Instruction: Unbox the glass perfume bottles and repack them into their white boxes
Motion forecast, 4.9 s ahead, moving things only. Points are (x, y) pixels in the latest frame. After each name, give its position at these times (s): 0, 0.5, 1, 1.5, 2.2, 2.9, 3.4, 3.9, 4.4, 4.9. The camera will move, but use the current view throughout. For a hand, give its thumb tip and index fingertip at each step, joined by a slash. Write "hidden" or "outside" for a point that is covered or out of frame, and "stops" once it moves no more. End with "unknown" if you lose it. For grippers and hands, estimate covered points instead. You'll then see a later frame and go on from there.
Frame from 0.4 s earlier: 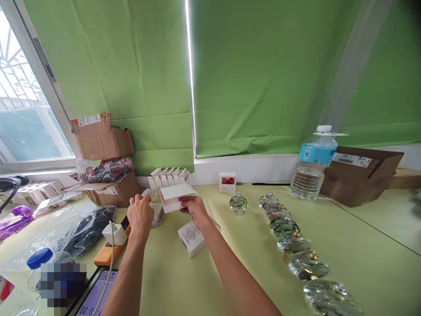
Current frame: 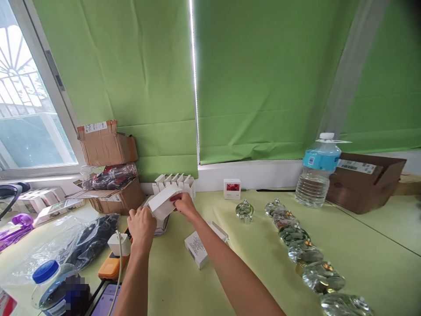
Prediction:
white folded cardboard insert: (164, 202) (161, 205) (161, 210) (157, 221) (164, 217) (157, 219) stops
white perfume box: (201, 247) (201, 247) (201, 247) (201, 247) (200, 241) (204, 200) (196, 193) stops
white perfume box: (232, 189) (232, 189) (232, 189) (232, 189) (232, 189) (232, 189) (232, 189) (228, 188) (210, 212) (214, 232)
left hand: (147, 218)/(149, 215) (151, 217)/(147, 217) (149, 208)/(144, 214) (146, 212)/(148, 210) (168, 199)/(168, 198) (204, 219)/(204, 219) (195, 217)/(197, 219) (196, 216)/(196, 219) (199, 215)/(198, 215) (224, 238)/(219, 218)
right hand: (173, 206)/(170, 204) (167, 203)/(167, 204) (164, 209)/(166, 210) (164, 219)/(160, 218) (204, 234)/(206, 230) (203, 203)/(204, 203) (200, 193)/(198, 187) (224, 187)/(226, 180) (216, 211)/(210, 206) (221, 214)/(216, 205)

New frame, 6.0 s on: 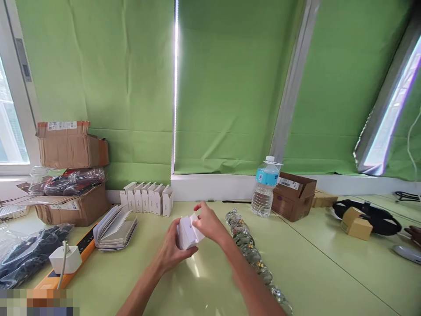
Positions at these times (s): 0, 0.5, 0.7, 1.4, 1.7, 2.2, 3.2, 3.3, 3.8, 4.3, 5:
white perfume box: (187, 233) (180, 241) (179, 243) (179, 240) (180, 239) (183, 237) (187, 238) (187, 238) (185, 236) (187, 234) (150, 237)
pink glass perfume bottle: hidden hidden hidden hidden hidden hidden hidden hidden hidden (197, 225) (194, 253)
gold bottle cap: hidden hidden hidden hidden hidden hidden hidden hidden hidden (202, 219) (196, 225)
left hand: (194, 248)/(187, 223) (190, 242)/(184, 224) (188, 242)/(183, 222) (189, 242)/(184, 224) (191, 243)/(185, 222) (194, 247)/(187, 221) (195, 254)/(191, 222) (196, 254)/(191, 222) (197, 250)/(192, 224) (192, 249)/(188, 223) (193, 258)/(190, 239)
right hand: (196, 227)/(194, 213) (184, 225)/(181, 217) (180, 225)/(175, 228) (190, 232)/(184, 234) (193, 232)/(187, 237) (194, 234)/(189, 237) (191, 239)/(192, 234) (190, 240)/(192, 234) (192, 239)/(196, 238) (200, 224)/(202, 223) (194, 247)/(196, 240)

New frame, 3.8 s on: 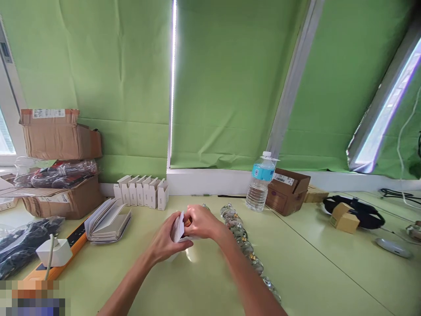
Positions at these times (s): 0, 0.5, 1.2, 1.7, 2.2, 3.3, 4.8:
white perfume box: (179, 230) (181, 228) (143, 232) stops
pink glass perfume bottle: hidden (192, 219) (188, 246) (184, 245) (174, 235) (178, 240) (208, 223)
gold bottle cap: hidden (197, 213) (191, 219) (186, 224) hidden (173, 262) (173, 262)
left hand: (191, 243)/(187, 218) (186, 242)/(182, 217) (187, 251)/(184, 232) (186, 249)/(185, 250) (172, 241)/(171, 241) (182, 243)/(176, 247) (196, 229)/(189, 226)
right hand: (187, 232)/(190, 232) (194, 218)/(197, 217) (188, 240)/(190, 234) (189, 229)/(190, 231) (182, 261)/(173, 251) (183, 220)/(181, 225) (210, 241)/(204, 236)

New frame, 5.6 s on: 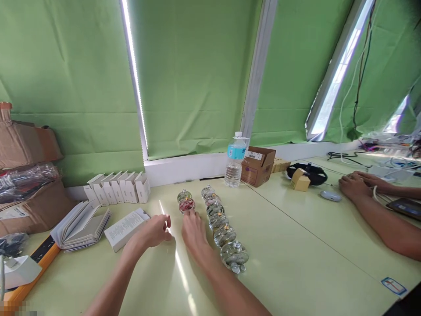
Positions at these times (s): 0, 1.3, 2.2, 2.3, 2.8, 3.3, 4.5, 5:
white perfume box: (126, 229) (126, 229) (126, 229) (126, 229) (126, 229) (126, 229) (127, 226) (147, 239)
gold bottle cap: (167, 233) (183, 219) hidden hidden hidden hidden hidden (182, 215)
left hand: (167, 237)/(168, 232) (181, 220)/(184, 217) (181, 223)/(187, 221) (181, 223)/(186, 221) (181, 224)/(187, 222) (181, 224)/(187, 223) (148, 222)/(139, 204) (145, 255)/(151, 224)
right hand: (190, 223)/(185, 218) (192, 223)/(190, 217) (192, 219)/(187, 219) (192, 218)/(187, 219) (193, 218)/(187, 221) (194, 220)/(189, 223) (179, 227)/(176, 234) (168, 228)/(165, 226)

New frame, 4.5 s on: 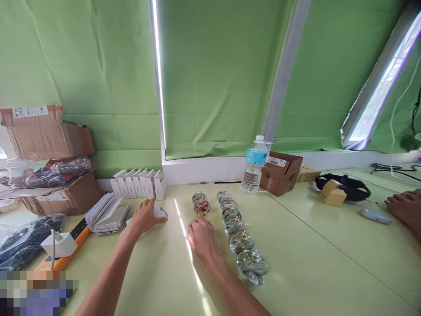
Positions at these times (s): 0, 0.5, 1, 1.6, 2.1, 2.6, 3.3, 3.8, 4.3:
white perfume box: (146, 219) (163, 235) (166, 236) (164, 247) stops
white folded cardboard insert: hidden hidden (184, 223) (181, 207) (190, 221) (168, 206) (117, 198) (112, 200) (111, 205)
left hand: (165, 218)/(157, 200) (162, 249)/(168, 221) (163, 257)/(169, 225) (177, 236)/(174, 197) (185, 238)/(182, 195) (163, 203)/(166, 205) (110, 200)/(115, 200) (106, 209)/(106, 209) (102, 217)/(101, 214)
right hand: (194, 226)/(191, 233) (184, 227)/(181, 224) (187, 225)/(187, 231) (203, 203)/(203, 210) (209, 203)/(211, 207) (205, 203)/(199, 205) (194, 213)/(190, 215) (190, 217)/(186, 220) (185, 221)/(181, 228)

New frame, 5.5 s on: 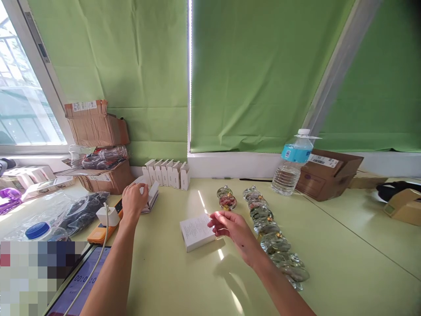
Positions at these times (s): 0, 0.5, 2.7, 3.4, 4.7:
white perfume box: (198, 232) (198, 232) hidden (198, 189) (193, 177)
left hand: (147, 188)/(147, 187) (148, 192)/(148, 196) unknown
right hand: (216, 213)/(212, 219) (216, 213)/(212, 220) (216, 220)/(213, 209) (207, 239)/(203, 240) (204, 235)/(198, 231)

